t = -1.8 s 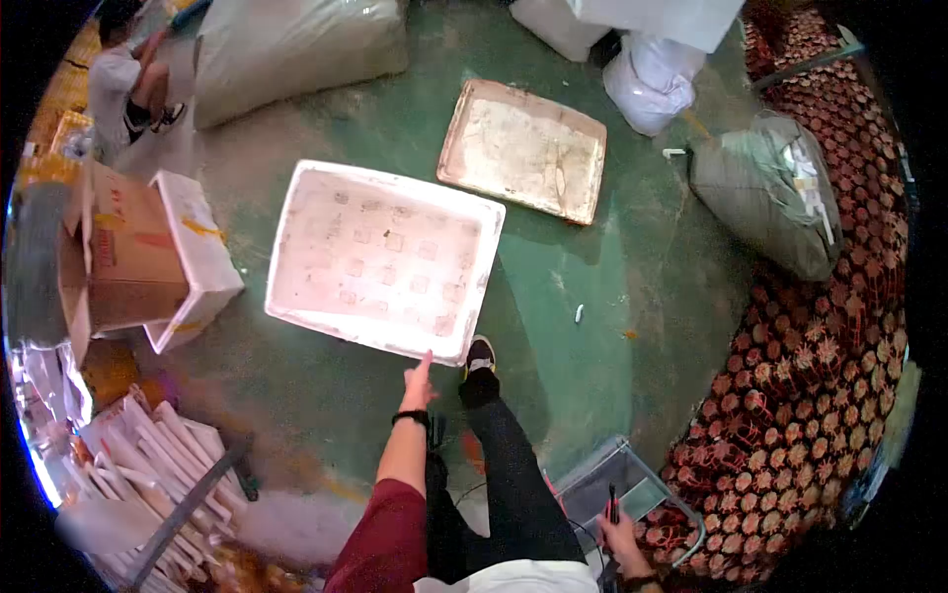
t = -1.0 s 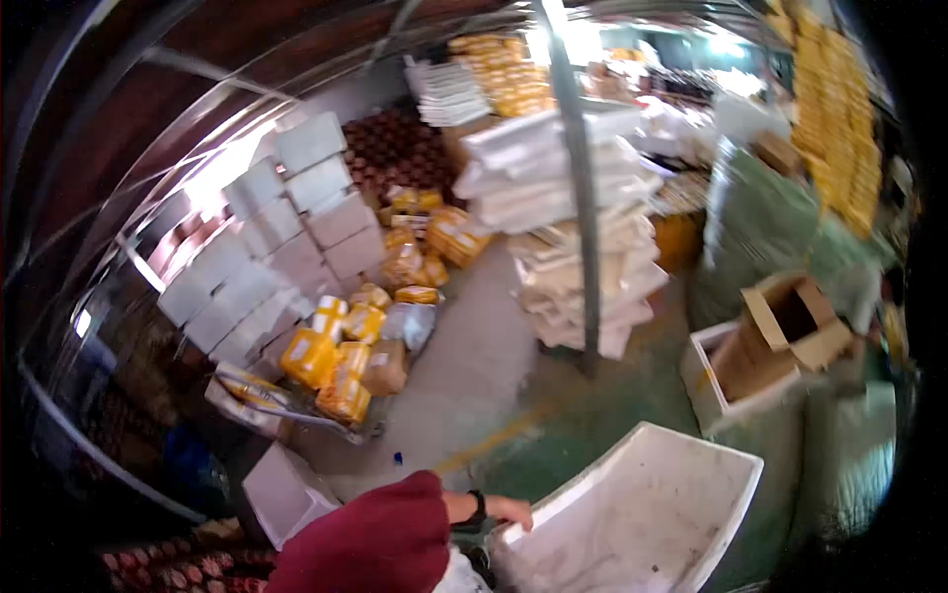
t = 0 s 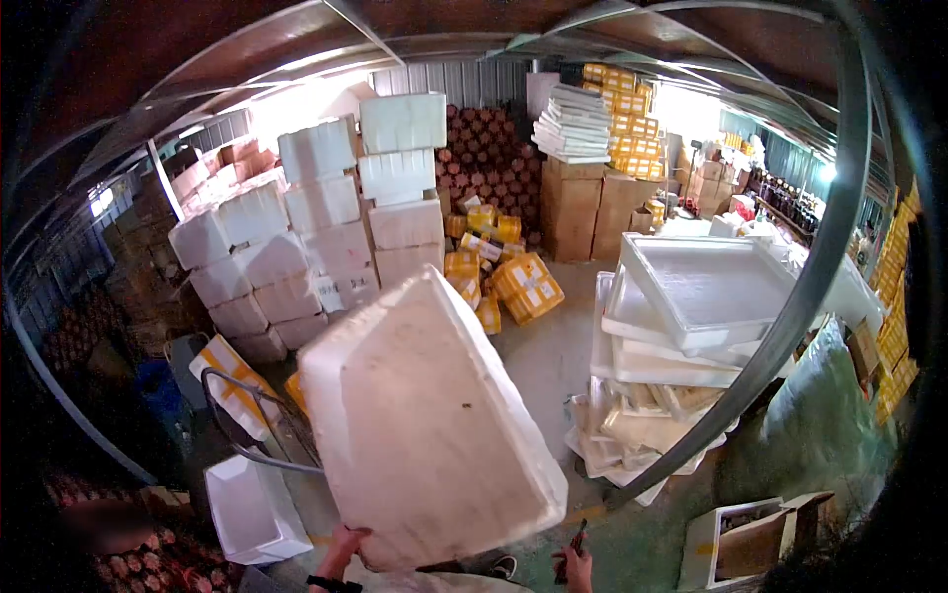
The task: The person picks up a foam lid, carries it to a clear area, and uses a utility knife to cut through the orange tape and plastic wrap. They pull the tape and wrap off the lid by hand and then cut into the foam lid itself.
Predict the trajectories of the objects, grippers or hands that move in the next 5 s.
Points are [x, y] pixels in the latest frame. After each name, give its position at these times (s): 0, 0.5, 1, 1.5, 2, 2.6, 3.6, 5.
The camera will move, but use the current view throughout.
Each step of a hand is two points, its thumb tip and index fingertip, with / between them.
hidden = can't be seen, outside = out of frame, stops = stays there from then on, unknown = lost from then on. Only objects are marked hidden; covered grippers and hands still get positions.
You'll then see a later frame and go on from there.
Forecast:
white foam box: [430, 427] [404, 330] [388, 275] [343, 253] [277, 215] [225, 177] [234, 167] hidden
red and black utility knife: [576, 543] [560, 476] [512, 308] [410, 258] [333, 244] [245, 176] hidden [434, 569]
left hand: [369, 532]/[367, 524] [376, 427]/[369, 427] [382, 353]/[378, 351] [346, 319]/[340, 328] [253, 263]/[247, 267] [265, 325]/[266, 327] [330, 384]/[331, 387] [567, 583]/[567, 582]
right hand: [566, 547]/[565, 549] [556, 479]/[554, 481] [502, 311]/[505, 308] [414, 262]/[403, 249] [333, 246]/[329, 238] [248, 179]/[249, 172] [377, 311]/[380, 316] [440, 567]/[439, 560]

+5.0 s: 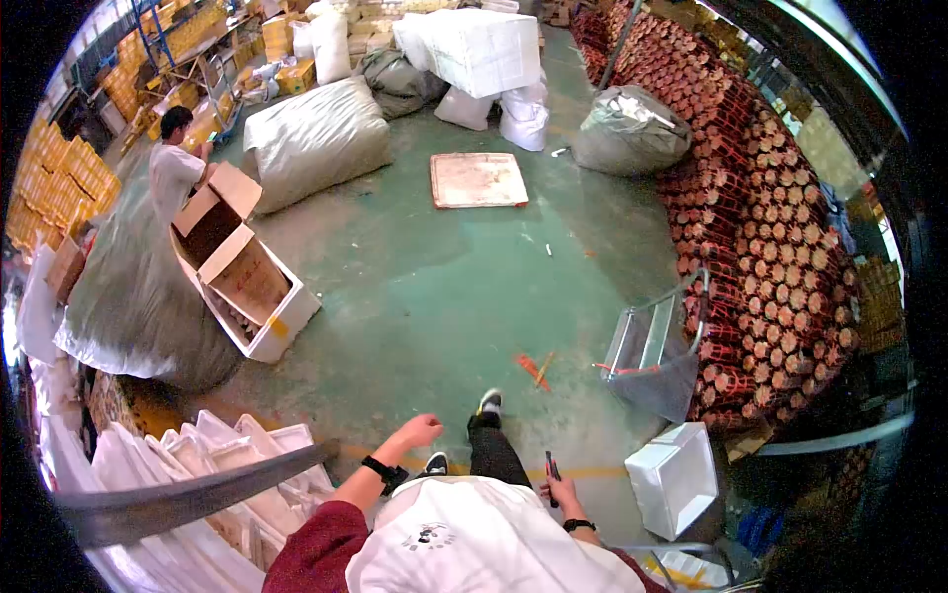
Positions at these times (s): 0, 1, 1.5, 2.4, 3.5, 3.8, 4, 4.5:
dirty white foam lid: [478, 179] [478, 179] [485, 181] [555, 96] [596, 84] [590, 88] [591, 92] [583, 85]
red and black utility knife: [552, 474] [586, 237] [580, 232] [584, 96] [613, 73] [628, 104] [630, 102] [613, 85]
orange packing tape: hidden hidden hidden [580, 84] [610, 73] [608, 95] [608, 94] [600, 74]
left hand: [440, 430]/[437, 428] [505, 191]/[503, 194] [515, 194]/[517, 192] [571, 96]/[572, 92] [589, 72]/[585, 71] [581, 56]/[579, 59] [576, 53]/[575, 57] [571, 47]/[571, 50]
right hand: [547, 477]/[545, 482] [581, 237]/[582, 240] [575, 230]/[577, 231] [577, 92]/[582, 97] [604, 70]/[606, 73] [621, 100]/[622, 103] [622, 98]/[624, 101] [605, 79]/[604, 83]

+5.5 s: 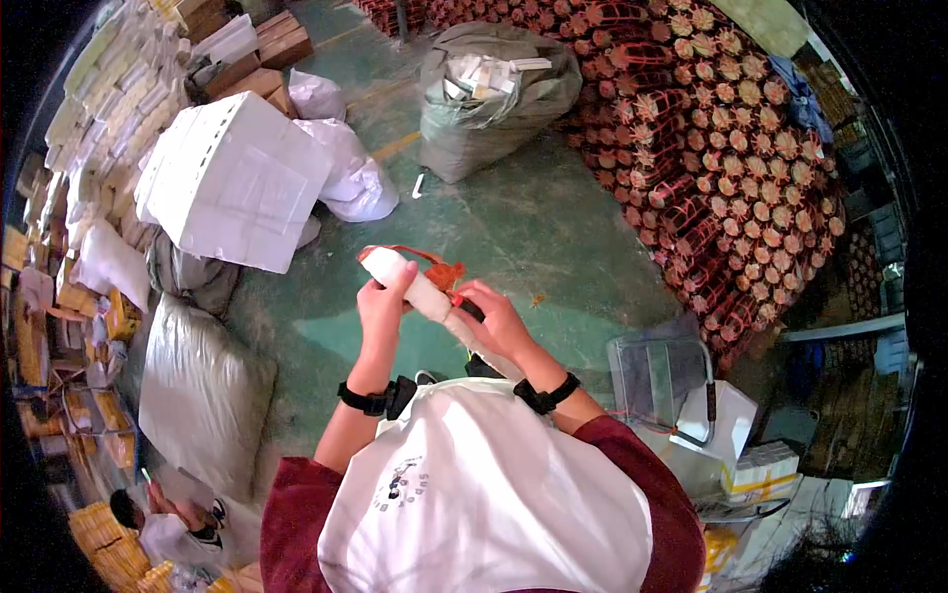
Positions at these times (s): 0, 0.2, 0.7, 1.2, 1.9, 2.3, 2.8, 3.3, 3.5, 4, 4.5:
dirty white foam lid: [437, 304] [430, 302] [443, 311] [415, 281] [444, 254] [442, 257] [450, 252] [423, 257] [421, 258] [412, 259] [425, 249]
red and black utility knife: [465, 305] [451, 312] [437, 305] [485, 261] [467, 261] [459, 242] [501, 240] [468, 259] [440, 242] [606, 267] [442, 245]
orange packing tape: [440, 273] [434, 274] [430, 265] [307, 216] hidden hidden hidden hidden hidden hidden hidden
left hand: [411, 263]/[406, 270] [406, 268]/[402, 273] [393, 257]/[398, 263] [415, 235]/[390, 173] [407, 185]/[371, 190] [413, 199]/[373, 206] [423, 209]/[386, 212] [378, 208]/[343, 221] [376, 210]/[344, 221] [344, 222]/[317, 232] [375, 218]/[341, 223]
right hand: [455, 317]/[457, 298] [453, 321]/[451, 305] [450, 315]/[446, 293] [481, 266]/[477, 247] [470, 273]/[487, 278] [458, 254]/[480, 261] [497, 240]/[514, 252] [465, 270]/[484, 270] [439, 255]/[463, 256] [601, 263]/[612, 280] [441, 255]/[464, 262]

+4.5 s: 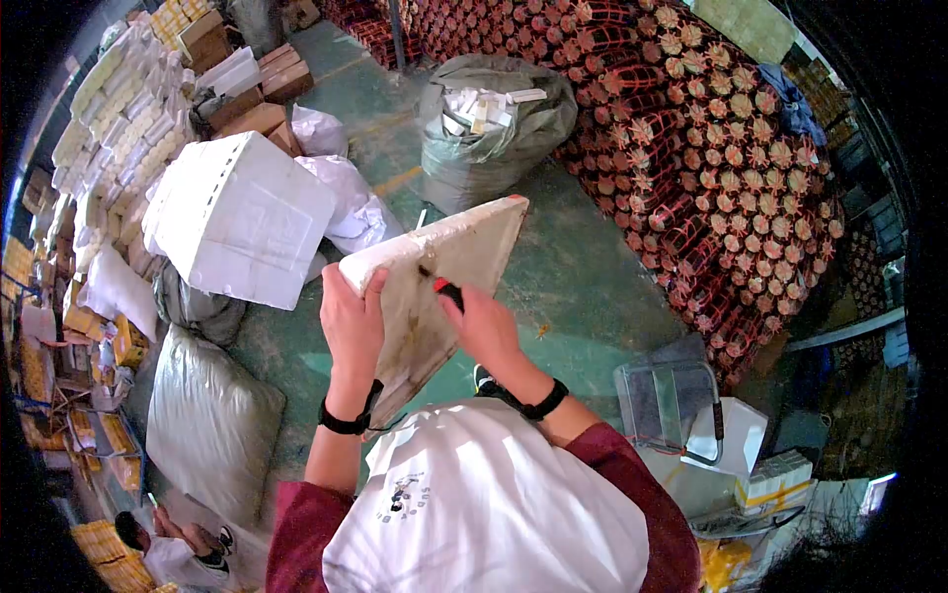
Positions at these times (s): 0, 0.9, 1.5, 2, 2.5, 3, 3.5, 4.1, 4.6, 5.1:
dirty white foam lid: [430, 296] [451, 310] [461, 282] [526, 295] [490, 314] [440, 261] [438, 263] [475, 306] [463, 321] [461, 332]
red and black utility knife: [446, 289] [504, 255] [571, 237] [493, 312] [610, 305] [522, 306] [480, 276] [597, 283] [534, 259] [567, 292]
orange packing tape: hidden hidden [433, 249] [460, 293] [460, 289] [438, 275] [440, 248] [539, 279] [499, 329] [512, 316]
left hand: [382, 268]/[349, 272] [417, 303]/[381, 290] [377, 369]/[388, 355] [418, 352]/[448, 368] [416, 348]/[422, 335] [425, 355]/[398, 324] [445, 357]/[414, 329] [416, 402]/[398, 373] [430, 419]/[404, 384] [473, 347]/[456, 320]
right hand: [446, 299]/[468, 304] [478, 268]/[482, 269] [559, 257]/[565, 254] [473, 319]/[475, 322] [597, 294]/[603, 303] [497, 314]/[503, 302] [453, 285]/[467, 280] [587, 274]/[583, 271] [507, 272]/[516, 271] [543, 295]/[549, 296]

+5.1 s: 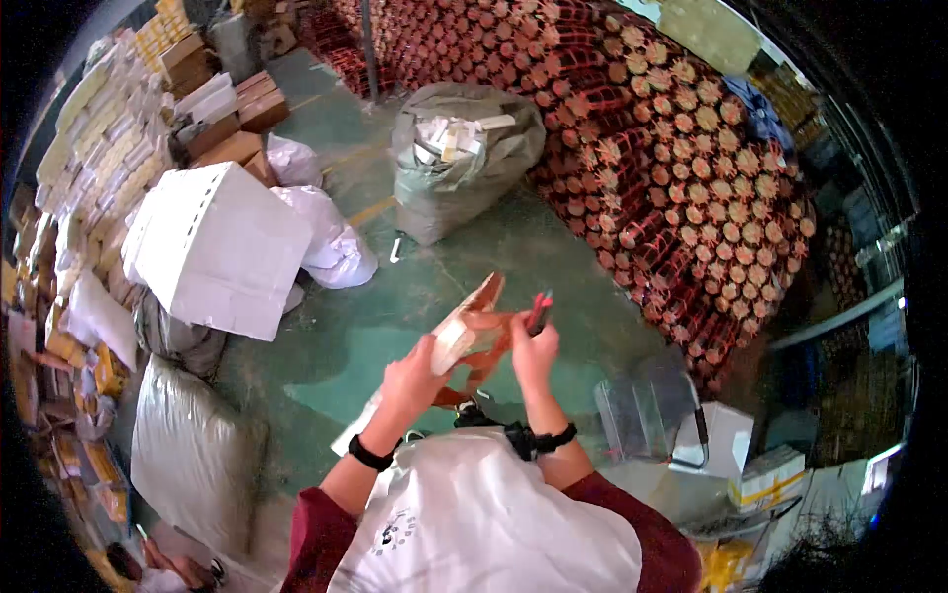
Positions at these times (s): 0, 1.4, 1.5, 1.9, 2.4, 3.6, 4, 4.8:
dirty white foam lid: [437, 356] [440, 331] [432, 332] [457, 329] [471, 347] [412, 337] [393, 348] [419, 329]
red and black utility knife: [538, 313] [443, 347] [430, 354] [480, 339] [491, 348] [477, 377] [590, 307] [461, 350]
orange packing tape: [486, 338] [458, 293] [456, 290] [491, 302] [495, 318] [491, 337] [468, 343] [485, 314]
left hand: [449, 370]/[431, 345] [383, 457]/[384, 418] [413, 413]/[392, 388] [441, 402]/[415, 388] [441, 409]/[420, 395] [421, 408]/[415, 389] [399, 414]/[394, 397] [418, 400]/[403, 384]
right hand: [515, 317]/[521, 318] [429, 362]/[432, 351] [418, 374]/[422, 362] [475, 347]/[480, 344] [482, 355]/[488, 345] [484, 390]/[488, 371] [576, 318]/[586, 299] [456, 358]/[462, 350]

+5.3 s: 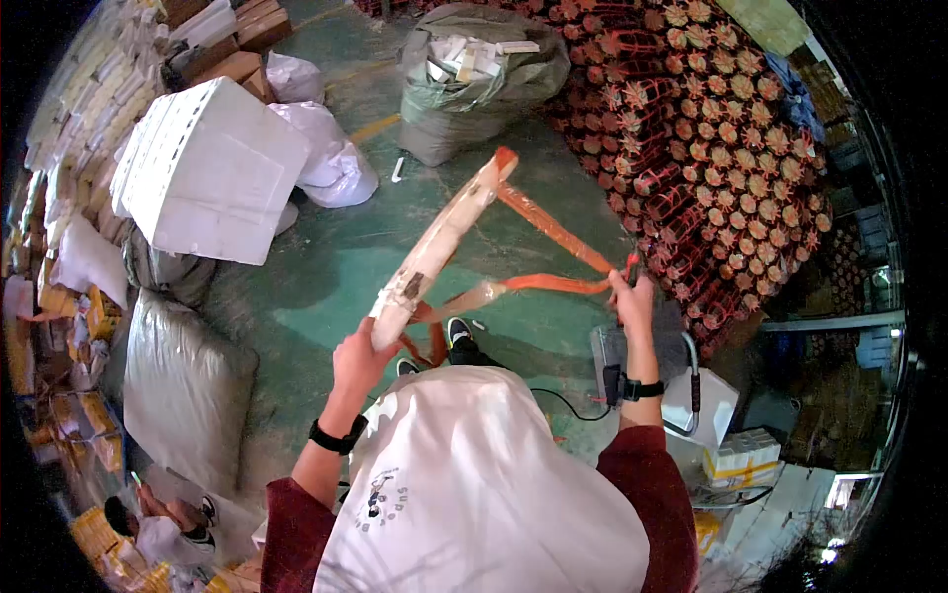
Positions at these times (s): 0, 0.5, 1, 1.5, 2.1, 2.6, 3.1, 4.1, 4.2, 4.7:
dirty white foam lid: [441, 249] [458, 249] [467, 245] [455, 304] [481, 285] [460, 282] [472, 249] [511, 226] [510, 235] [519, 243]
red and black utility knife: [628, 276] [639, 326] [584, 218] [541, 252] [686, 315] [675, 319] [620, 264] [587, 220] [589, 217] [582, 231]
orange packing tape: [563, 259] [569, 277] [576, 205] [525, 222] [613, 277] [561, 295] [569, 209] [550, 208] [550, 209] [553, 235]
left hand: [397, 346]/[373, 325] [397, 356]/[377, 326] [404, 367]/[383, 338] [401, 381]/[392, 356] [461, 315]/[450, 282] [358, 329]/[355, 291] [374, 345]/[372, 325] [471, 277]/[468, 254] [468, 277]/[468, 253] [479, 286]/[453, 250]
right hand: [612, 270]/[614, 279] [633, 311]/[631, 313] [564, 211]/[573, 221] [512, 251]/[513, 254] [687, 293]/[683, 295] [677, 300]/[675, 308] [608, 248]/[602, 249] [565, 212]/[577, 215] [570, 212]/[581, 216] [565, 228]/[577, 228]

